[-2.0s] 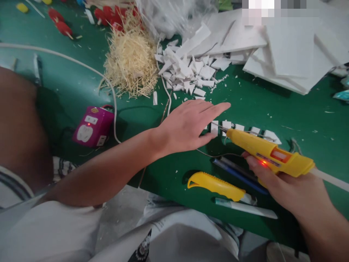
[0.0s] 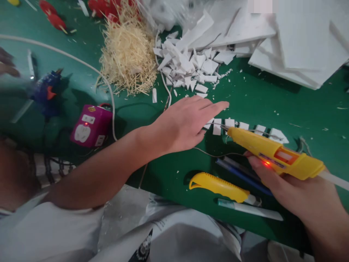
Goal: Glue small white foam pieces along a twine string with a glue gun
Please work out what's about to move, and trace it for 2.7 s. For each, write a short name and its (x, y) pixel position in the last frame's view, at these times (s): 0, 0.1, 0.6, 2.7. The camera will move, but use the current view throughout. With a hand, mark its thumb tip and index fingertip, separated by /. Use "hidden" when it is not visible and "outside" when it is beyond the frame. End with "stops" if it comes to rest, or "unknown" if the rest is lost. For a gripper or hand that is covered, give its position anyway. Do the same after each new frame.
left hand: (198, 124)/(226, 107) (200, 125)/(222, 107) (206, 129)/(228, 107) (212, 127)/(229, 114)
right hand: (250, 158)/(244, 154) (247, 157)/(245, 157) (246, 155)/(244, 153) (237, 158)/(240, 152)

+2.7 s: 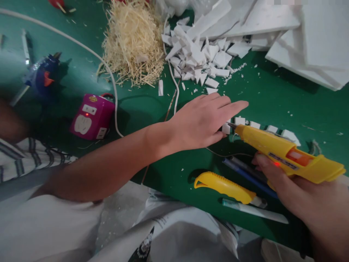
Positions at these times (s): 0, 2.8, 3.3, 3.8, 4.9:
yellow hot glue gun: (289, 155) hidden (292, 158) (289, 154) (296, 159)
left hand: (222, 125)/(243, 112) (225, 126)/(251, 107) (224, 124)/(247, 106) stops

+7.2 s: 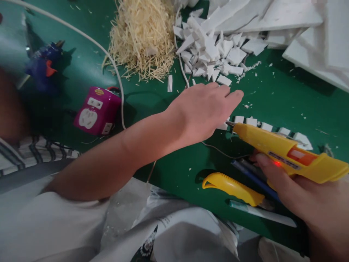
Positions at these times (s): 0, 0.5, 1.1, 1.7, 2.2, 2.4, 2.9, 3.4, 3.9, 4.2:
left hand: (216, 113)/(236, 100) (208, 112)/(234, 100) (209, 113)/(235, 101) (212, 120)/(241, 104) (216, 117)/(238, 106) (214, 116)/(230, 110) (211, 107)/(214, 113) (215, 107)/(215, 115) (216, 111)/(213, 119) (215, 114)/(212, 120)
right hand: (255, 158)/(249, 154) (254, 157)/(253, 159) (251, 157)/(251, 159) (253, 160)/(252, 164) (252, 157)/(251, 159) (254, 156)/(251, 155) (252, 157)/(256, 156) (254, 155)/(254, 155) (257, 156)/(256, 156) (254, 155)/(253, 156)

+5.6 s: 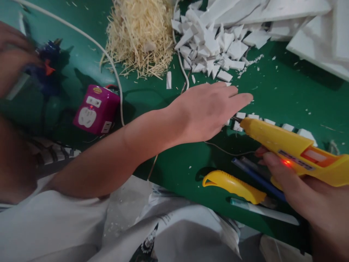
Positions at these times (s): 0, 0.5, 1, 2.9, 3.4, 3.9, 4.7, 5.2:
yellow hot glue gun: (300, 152) (322, 146) (339, 140) hidden outside hidden hidden hidden
twine with a row of white foam pieces: (256, 118) (256, 125) (258, 126) stops
left hand: (222, 115)/(249, 106) (218, 116)/(245, 105) (227, 118)/(237, 105) (245, 76)/(241, 88) (235, 112)/(243, 90) (221, 120)/(239, 99) (222, 116)/(231, 107) (221, 114)/(219, 110)
right hand: (261, 157)/(259, 153) (285, 164)/(282, 159) (297, 166)/(291, 161) unknown

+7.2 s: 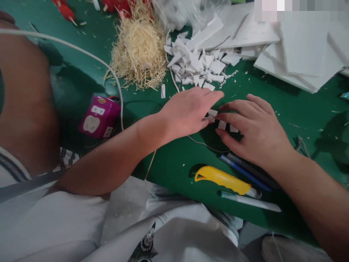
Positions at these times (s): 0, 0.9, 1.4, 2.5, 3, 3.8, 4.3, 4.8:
twine with a row of white foam pieces: (232, 126) (232, 127) (241, 126) (251, 126) (248, 127) (244, 126) stops
left hand: (205, 117)/(219, 100) (205, 117)/(218, 103) (204, 119)/(220, 99) (225, 121)/(231, 114) (221, 119)/(245, 94) (212, 121)/(230, 96) (208, 119)/(225, 104) (231, 126)/(248, 107)
right hand: (220, 128)/(212, 122) (215, 128)/(208, 121) (260, 119)/(256, 108) (292, 126)/(310, 135) (308, 120)/(324, 121) (286, 131)/(286, 124) (280, 137)/(275, 126) (270, 136)/(274, 119)

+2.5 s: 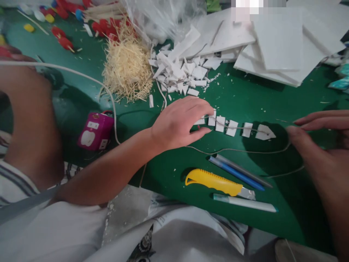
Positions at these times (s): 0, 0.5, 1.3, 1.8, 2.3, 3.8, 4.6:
short loose piece of twine: (300, 167) (300, 167) (300, 167) (300, 167) (300, 167) (304, 163) (317, 158)
left hand: (206, 124)/(211, 117) (205, 123)/(222, 97) (198, 125)/(211, 100) (193, 124)/(208, 107) (217, 128)/(230, 108) (224, 131)/(213, 130) (253, 163)/(253, 156)
right hand: (274, 122)/(294, 130) (289, 116)/(305, 115) (268, 129)/(269, 122) (263, 135)/(258, 124) (254, 135)/(256, 118) (280, 144)/(299, 148) (312, 138)/(330, 143)

